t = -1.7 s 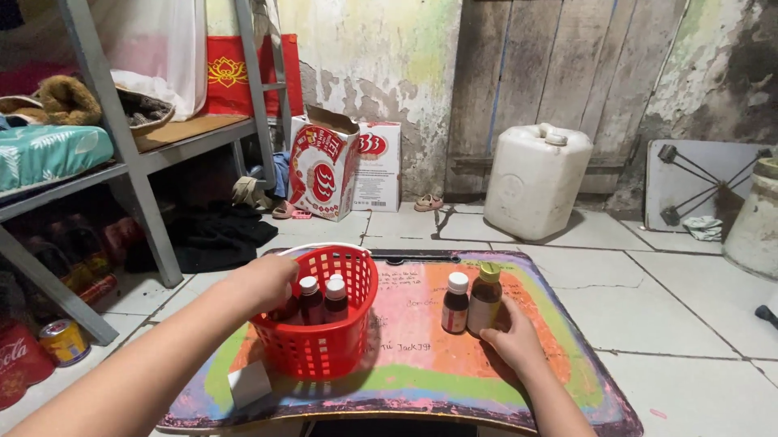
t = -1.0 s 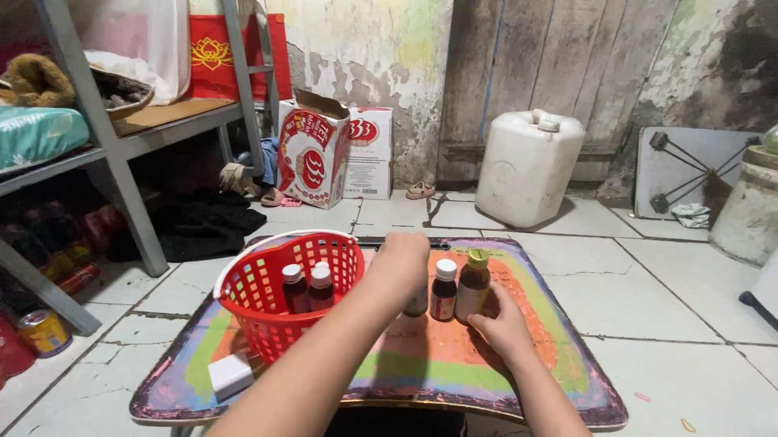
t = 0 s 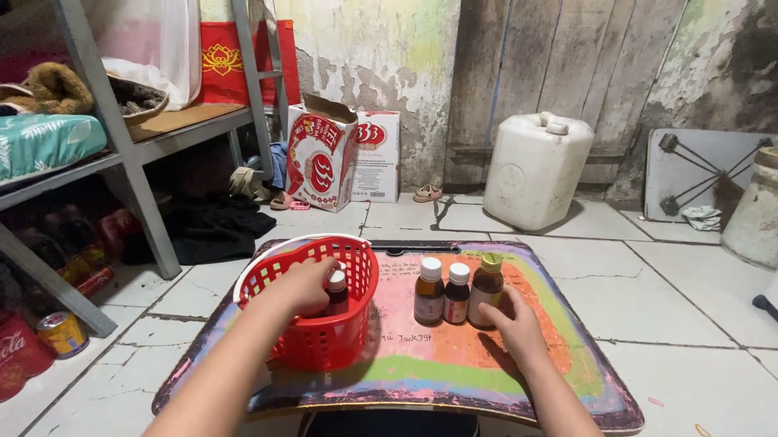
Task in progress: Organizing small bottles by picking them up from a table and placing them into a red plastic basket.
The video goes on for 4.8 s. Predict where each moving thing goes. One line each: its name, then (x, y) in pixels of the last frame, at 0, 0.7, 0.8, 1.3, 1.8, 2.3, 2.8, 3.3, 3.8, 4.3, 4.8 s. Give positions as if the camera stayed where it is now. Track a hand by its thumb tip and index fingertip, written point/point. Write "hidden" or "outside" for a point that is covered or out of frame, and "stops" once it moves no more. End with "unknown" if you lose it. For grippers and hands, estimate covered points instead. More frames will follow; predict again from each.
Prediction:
dark medicine bottle with white cap: (337, 294) (333, 290) (333, 289) (336, 285) (482, 318) (466, 313) (468, 311) (469, 305) stops
dark medicine bottle with white cap: hidden hidden hidden hidden (313, 307) (316, 303) (362, 236) (408, 279) (444, 312) (444, 312) hidden
small dark bottle with white cap and red-white label: (335, 283) (335, 283) (335, 283) (335, 283) (335, 283) (335, 283) (335, 283) (335, 283) (335, 283) (340, 269) (390, 298)
left hand: (318, 298)/(338, 268) (318, 302)/(330, 270) (317, 300)/(327, 270) (328, 297)/(319, 267) (314, 306)/(319, 251) (317, 300)/(324, 281) (364, 238)/(366, 209) (454, 303)/(452, 299) (349, 256)/(352, 246) (334, 262)/(335, 243) (472, 330)/(466, 309)
right hand: (485, 309)/(489, 288) (339, 300)/(333, 270) (334, 302)/(328, 277) (334, 267)/(338, 253) (478, 305)/(491, 279) (467, 306)/(470, 290) (468, 306)/(472, 287) (516, 296)/(521, 287) (502, 305)/(500, 298) (504, 302)/(500, 296) (518, 310)/(503, 296)

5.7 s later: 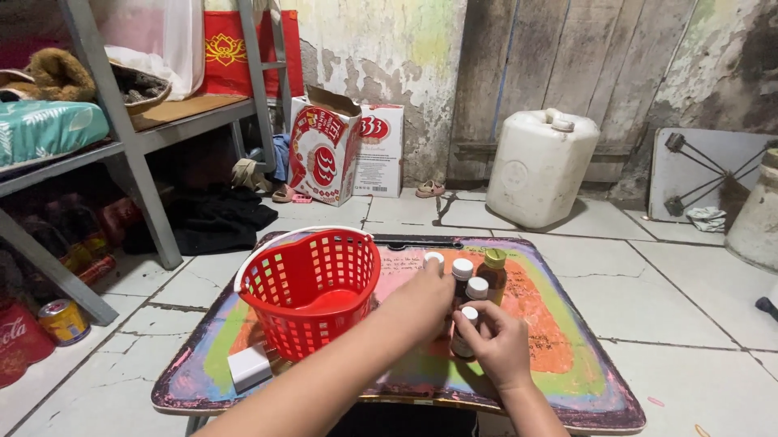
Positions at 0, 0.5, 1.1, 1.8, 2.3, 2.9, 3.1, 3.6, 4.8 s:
large amber bottle with white cap: (433, 265) (433, 265) (433, 265) (433, 265) (433, 265) (433, 265) (433, 265) (433, 265) (318, 220)
dark medicine bottle with white cap: hidden (341, 269) (325, 289) (318, 297) (322, 296) (321, 294) (323, 293) (326, 295) (320, 285)
small dark bottle with white cap and red-white label: (464, 334) (466, 333) (459, 335) (337, 285) (339, 288) (338, 279) stops
left hand: (429, 317)/(441, 291) (351, 238)/(332, 231) (330, 265)/(320, 261) (323, 270)/(316, 258) (329, 253)/(313, 258) (330, 267)/(313, 257) (337, 267)/(313, 263) (333, 287)/(316, 262) (329, 207)/(314, 178)
right hand: (459, 319)/(461, 317) (460, 314)/(463, 316) (453, 314)/(461, 316) (336, 290)/(339, 270) (335, 271)/(339, 267) (464, 272)/(466, 260) (465, 294)/(477, 278) (466, 299)/(485, 279) (467, 298)/(484, 280)

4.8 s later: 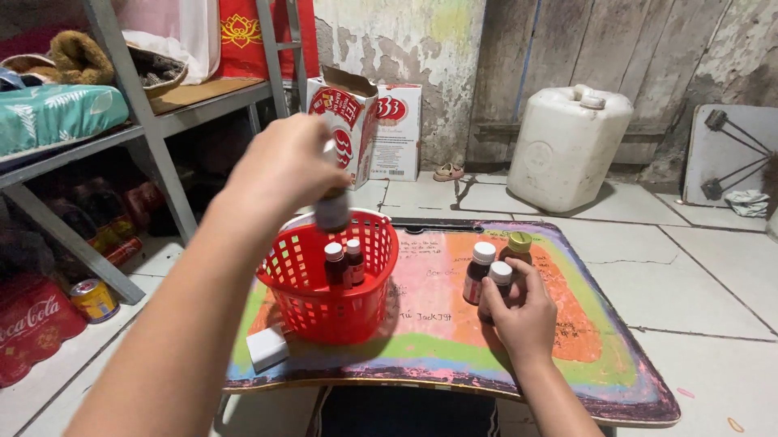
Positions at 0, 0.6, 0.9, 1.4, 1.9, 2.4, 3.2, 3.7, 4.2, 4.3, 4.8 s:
large amber bottle with white cap: (331, 198) (309, 277) (311, 280) (311, 282) hidden hidden (311, 281) hidden hidden hidden hidden
tall brown bottle with gold cap: (517, 255) (517, 255) (517, 255) (517, 255) (517, 255) (517, 255) (506, 269) (524, 227) (325, 255) (325, 262) (326, 264)
dark medicine bottle with white cap: (495, 293) (495, 292) (493, 293) (452, 267) (342, 240) (352, 251) (366, 266) stops
left hand: (343, 186)/(327, 156) (311, 271)/(312, 251) (315, 269)/(316, 251) (313, 268)/(311, 248) (307, 266)/(314, 237) (311, 267)/(315, 237) (312, 265)/(313, 242) (318, 260)/(311, 242) (315, 261)/(309, 241) (318, 259)/(312, 248) (313, 270)/(315, 246)
right hand: (488, 284)/(506, 265) (487, 284)/(505, 265) (488, 285)/(505, 266) (431, 264)/(456, 239) (332, 239)/(335, 206) (371, 265)/(362, 247) (481, 253)/(532, 210) (497, 224)/(536, 201) (314, 267)/(318, 235) (326, 283)/(320, 248) (335, 290)/(336, 254)

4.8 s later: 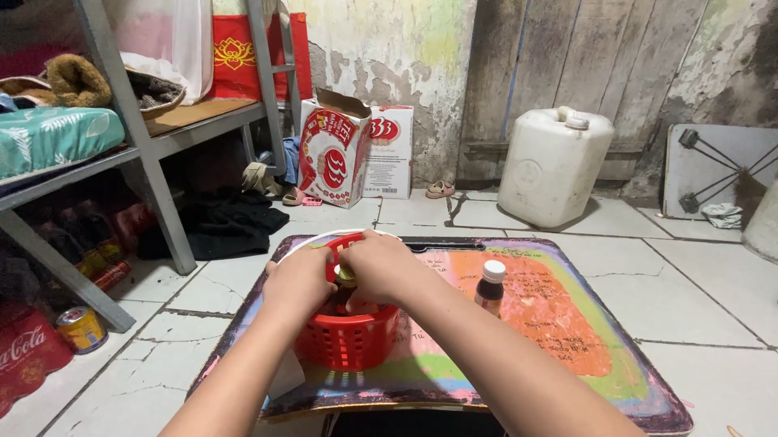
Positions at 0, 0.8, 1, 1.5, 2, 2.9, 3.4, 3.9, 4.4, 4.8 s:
large amber bottle with white cap: hidden hidden hidden hidden (338, 266) (469, 300) (472, 286) stops
tall brown bottle with gold cap: (348, 284) (559, 254) (544, 274) (531, 283) (552, 281) stops
dark medicine bottle with white cap: (383, 285) (383, 285) (383, 285) (383, 285) (383, 285) (383, 285) (383, 285) (383, 285) (383, 285) (399, 265)
left hand: (328, 289)/(329, 265) (330, 282)/(317, 267) (329, 284)/(315, 272) (329, 283)/(315, 272) (333, 235)/(331, 226) (472, 273)/(472, 257) (421, 231)/(409, 203) (349, 293)/(356, 266) (341, 296)/(343, 259) (338, 296)/(338, 262)
right hand: (353, 310)/(352, 274) (543, 243)/(572, 219) (533, 267)/(553, 241) (521, 275)/(541, 249) (491, 318)/(517, 272) (494, 316)/(518, 272) (508, 285)/(536, 262) (521, 280)/(542, 264) (377, 258)/(372, 220) (380, 278)/(374, 266)

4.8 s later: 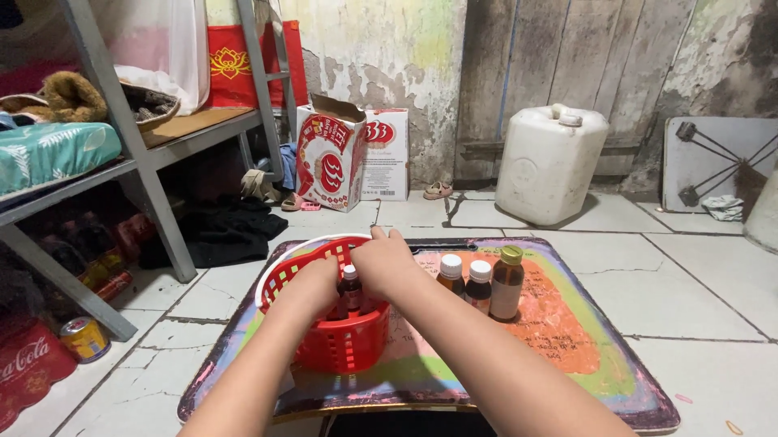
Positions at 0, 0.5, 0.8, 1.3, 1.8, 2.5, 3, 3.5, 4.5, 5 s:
dark medicine bottle with white cap: (384, 269) (404, 237) (521, 302) (498, 307) (502, 304) stops
dark medicine bottle with white cap: (336, 306) (337, 302) (337, 301) (339, 302) (378, 218) (475, 321) (470, 309) (470, 309) (456, 283) (447, 267)
small dark bottle with white cap and red-white label: (351, 288) (351, 288) (351, 288) (351, 288) (351, 288) (351, 288) (351, 288) (351, 283) (493, 331) (490, 331)
left hand: (329, 301)/(330, 267) (331, 295)/(332, 267) (332, 293)/(332, 267) (332, 289)/(337, 286) (380, 211)/(367, 196) (474, 303)/(470, 284) (377, 238)/(372, 227) (347, 293)/(346, 274) (480, 326)/(485, 274) (434, 259)/(426, 247)
right hand: (370, 282)/(364, 270) (414, 227)/(427, 190) (510, 272)/(527, 248) (495, 298)/(499, 285) (490, 311)/(510, 277) (493, 313)/(512, 278) (493, 315)/(513, 279) (526, 294)/(526, 288) (501, 306)/(496, 299) (483, 314)/(488, 310)

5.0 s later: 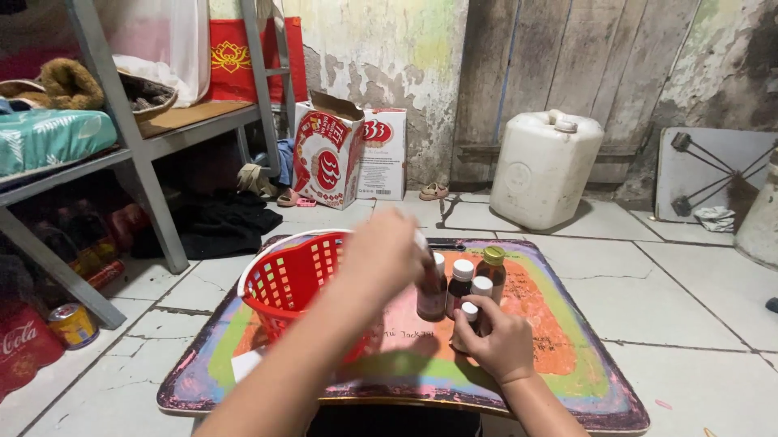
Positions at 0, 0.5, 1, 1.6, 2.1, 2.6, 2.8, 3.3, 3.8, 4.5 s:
large amber bottle with white cap: (432, 293) (432, 293) (432, 293) (432, 293) (432, 293) (432, 293) (432, 293) (418, 235) (288, 287) hidden
dark medicine bottle with white cap: (481, 293) (481, 293) (481, 293) (481, 293) (481, 293) (474, 304) (472, 304) (476, 306) (476, 306) (352, 236)
dark medicine bottle with white cap: (424, 263) (316, 286) (314, 294) (309, 302) (313, 295) (313, 287) stops
small dark bottle with white cap and red-white label: (466, 329) (461, 326) (412, 289) (334, 294) (334, 282) stops
left hand: (413, 255)/(406, 243) (323, 280)/(312, 269) (306, 276)/(305, 266) (316, 277)/(305, 264) (318, 277)/(312, 261) (343, 246)/(334, 211) (430, 262)/(427, 231) (411, 215)/(409, 210) (290, 271)/(295, 268) (296, 273)/(296, 256)
right hand: (461, 312)/(467, 308) (452, 312)/(465, 314) (427, 265)/(422, 263) (328, 276)/(334, 270) (477, 261)/(482, 251) (460, 305)/(488, 287) (459, 306)/(486, 285) (465, 308)/(488, 288) (464, 306)/(489, 285) (334, 241)/(356, 197)

